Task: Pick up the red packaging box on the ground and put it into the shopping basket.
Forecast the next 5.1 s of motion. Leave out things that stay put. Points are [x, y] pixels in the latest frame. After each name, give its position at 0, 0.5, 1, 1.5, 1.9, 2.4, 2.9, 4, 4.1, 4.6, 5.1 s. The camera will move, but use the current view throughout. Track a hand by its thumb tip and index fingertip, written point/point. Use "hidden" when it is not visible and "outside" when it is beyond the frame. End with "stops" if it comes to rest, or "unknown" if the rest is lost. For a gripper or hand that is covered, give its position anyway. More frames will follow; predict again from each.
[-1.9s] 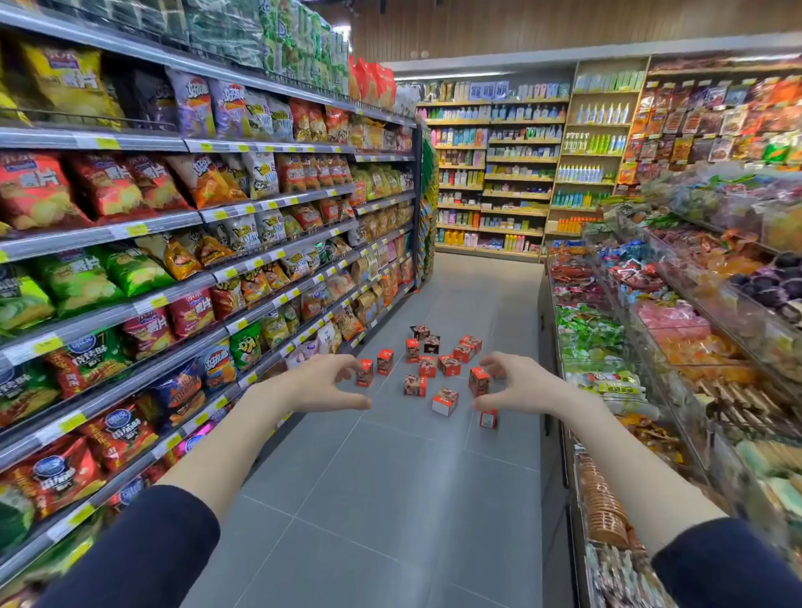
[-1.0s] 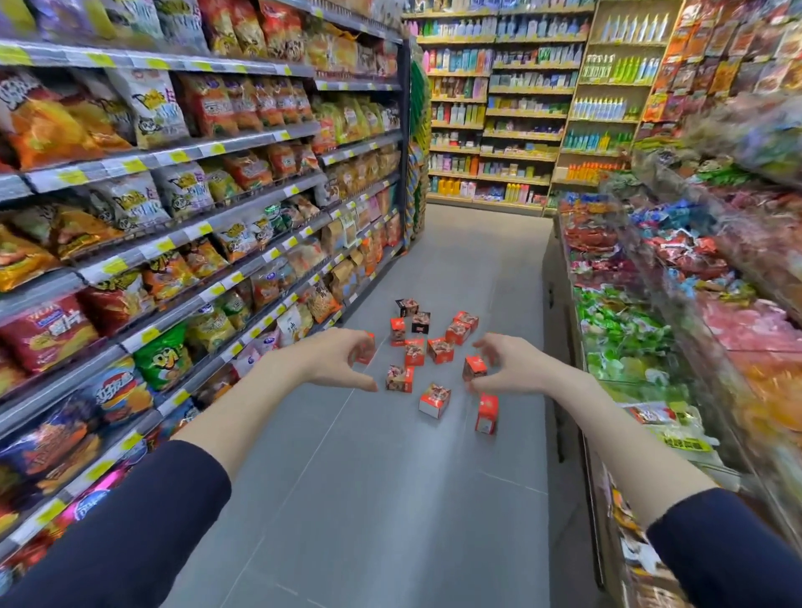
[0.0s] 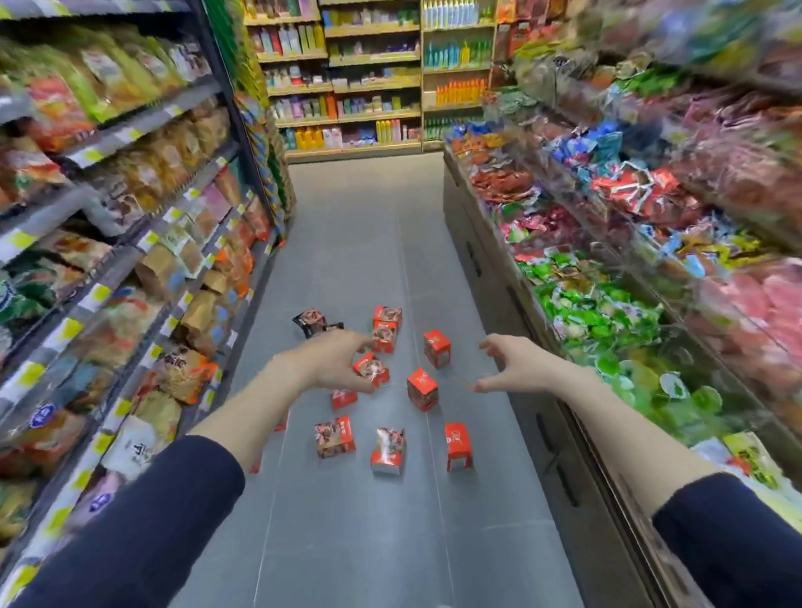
red packaging box: [388, 450] [388, 450] [388, 450] [388, 450] [388, 451] [386, 452] [399, 441] [378, 408] [363, 396] [231, 387] outside
red packaging box: [457, 446] [457, 446] [457, 446] [457, 446] [457, 446] [457, 446] [457, 446] [431, 411] [416, 394] [303, 337] outside
left hand: [376, 385]/[374, 340] [400, 339]/[408, 316] [389, 377]/[394, 360] [379, 440]/[383, 417] [382, 454]/[383, 430] [383, 453]/[381, 423] [401, 438]/[404, 422] [380, 407]/[378, 389] [366, 393]/[364, 375] [237, 379]/[215, 354] outside
right hand: [470, 386]/[480, 349] [460, 332]/[470, 317] [429, 370]/[435, 357] [406, 434]/[411, 425] [398, 439]/[405, 431] [388, 445]/[393, 437] [406, 429]/[412, 413] [427, 406]/[439, 400] [415, 390]/[424, 382] [305, 330]/[299, 307] outside

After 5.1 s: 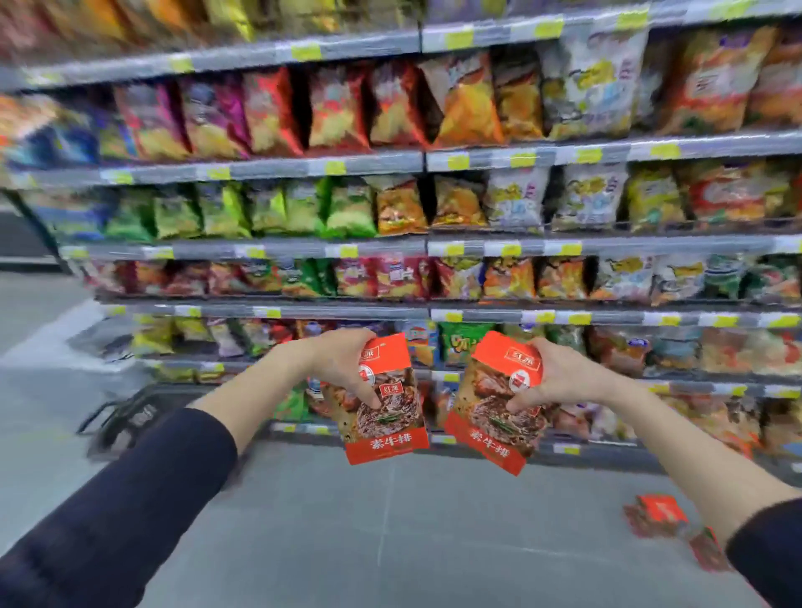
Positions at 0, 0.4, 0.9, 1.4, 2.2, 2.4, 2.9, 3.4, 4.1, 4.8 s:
red packaging box: [378, 401] outside outside outside outside [42, 345] [127, 400] [168, 434] [162, 430] [31, 354]
red packaging box: [501, 401] [172, 444] outside outside [50, 327] [88, 334] [151, 394] [183, 432] [181, 423] [50, 352]
left hand: [384, 404]/[384, 346] outside/[9, 426] outside outside outside/[12, 314] [37, 349]/[61, 326] [124, 406]/[139, 383] [161, 442]/[174, 419] [157, 435]/[175, 413] [70, 330]/[108, 311]
right hand: [504, 407]/[517, 355] [168, 448]/[188, 372] outside outside [46, 334]/[71, 318] [85, 344]/[113, 322] [153, 406]/[166, 386] [184, 445]/[195, 424] [182, 438]/[195, 413] [98, 350]/[131, 324]

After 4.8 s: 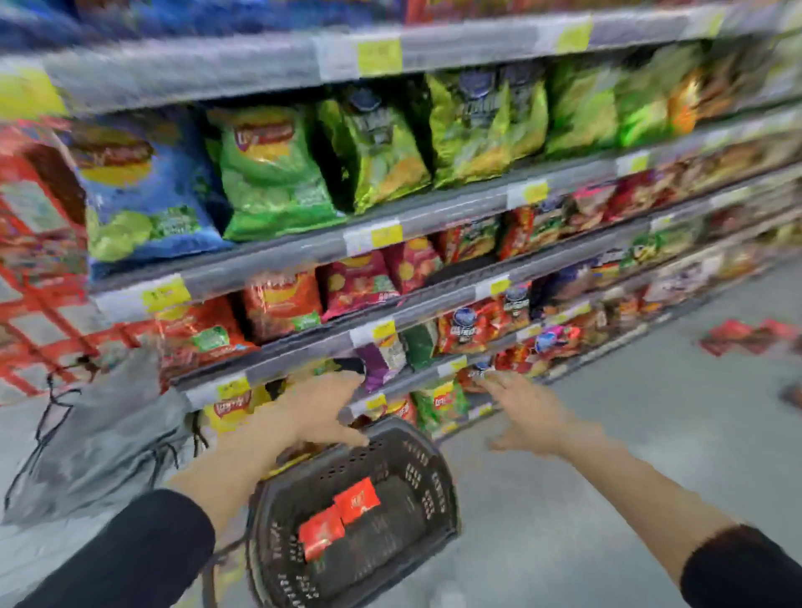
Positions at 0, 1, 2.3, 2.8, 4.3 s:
left hand: [377, 437]/[365, 370] outside outside outside outside
right hand: [477, 437]/[471, 368] outside outside outside outside

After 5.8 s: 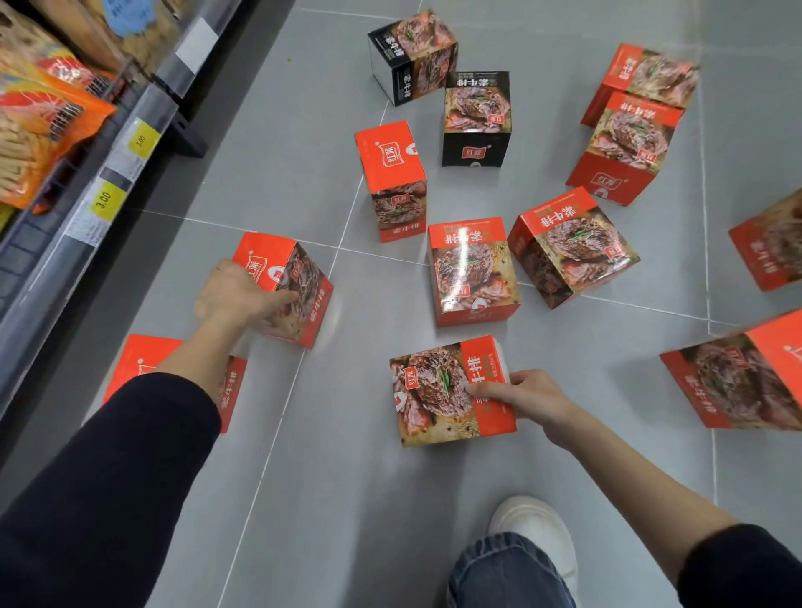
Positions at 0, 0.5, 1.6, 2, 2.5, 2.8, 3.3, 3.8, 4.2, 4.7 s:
red packaging box with white bottom: [452, 390] [496, 311] hidden hidden hidden hidden hidden hidden hidden hidden
red packaging box: [283, 288] [293, 303] hidden hidden hidden hidden hidden hidden hidden hidden
left hand: [296, 293]/[238, 277] [291, 308]/[246, 266] unknown
right hand: [465, 388]/[480, 390] [517, 298]/[543, 296] unknown

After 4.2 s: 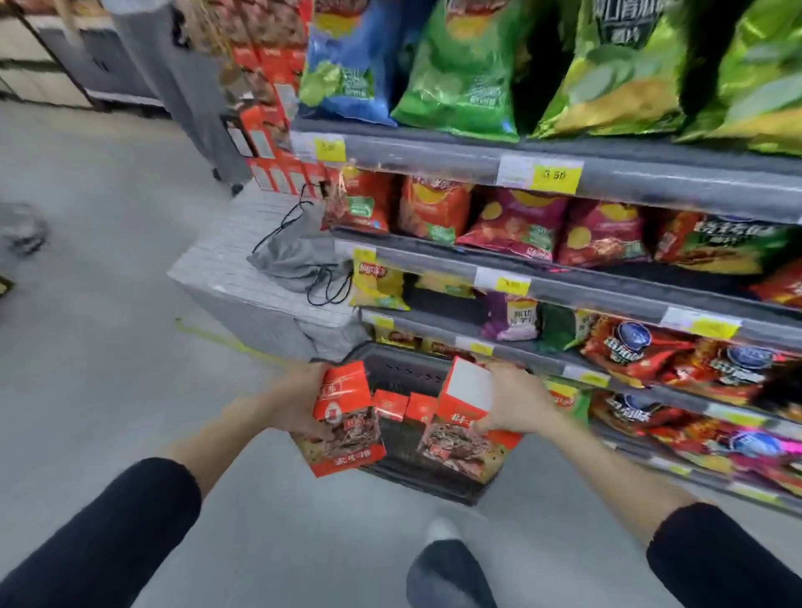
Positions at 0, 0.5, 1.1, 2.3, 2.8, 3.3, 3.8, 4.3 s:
red packaging box with white bottom: [470, 421] [419, 399] [415, 429] [411, 434] [411, 434] hidden hidden hidden
red packaging box: [338, 420] [370, 389] [389, 424] [377, 425] [377, 425] hidden hidden hidden
left hand: [336, 437]/[332, 371] [371, 404]/[371, 362] [378, 441]/[389, 411] [344, 375]/[361, 335] [400, 395]/[439, 332] outside unknown
right hand: [464, 432]/[486, 382] [424, 418]/[439, 377] [415, 447]/[423, 411] [419, 376]/[434, 338] [527, 499]/[591, 428] unknown

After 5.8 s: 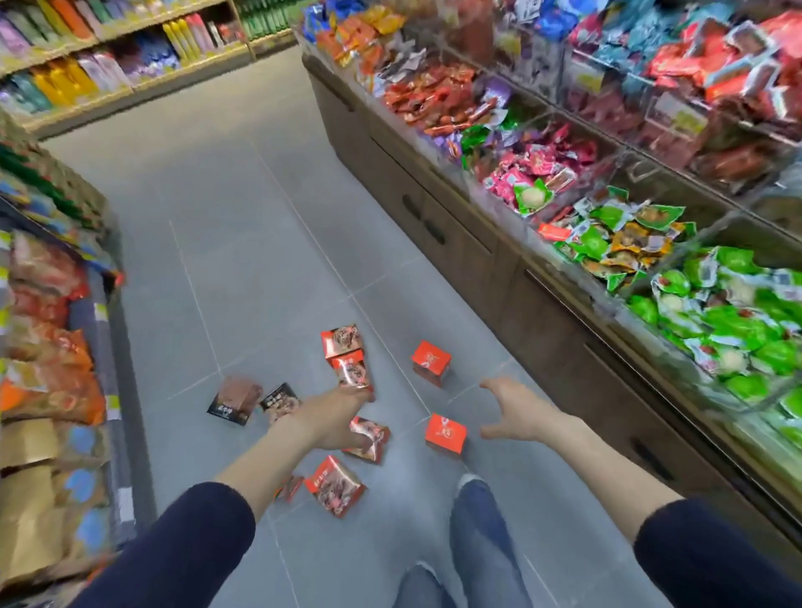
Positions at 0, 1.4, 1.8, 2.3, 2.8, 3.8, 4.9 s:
red packaging box: [445, 434] [446, 418] [471, 410] [486, 401] [439, 351] [129, 432] hidden
red packaging box: [431, 361] [431, 361] [433, 364] [424, 367] [350, 358] outside hidden
left hand: [371, 434]/[372, 387] [441, 419]/[447, 391] [423, 383]/[443, 347] [430, 375]/[428, 348] [362, 354]/[349, 324] outside unknown
right hand: [480, 427]/[481, 387] [444, 423]/[450, 396] [469, 412]/[477, 391] [482, 402]/[488, 383] [434, 348]/[438, 324] [104, 459]/[45, 399] unknown

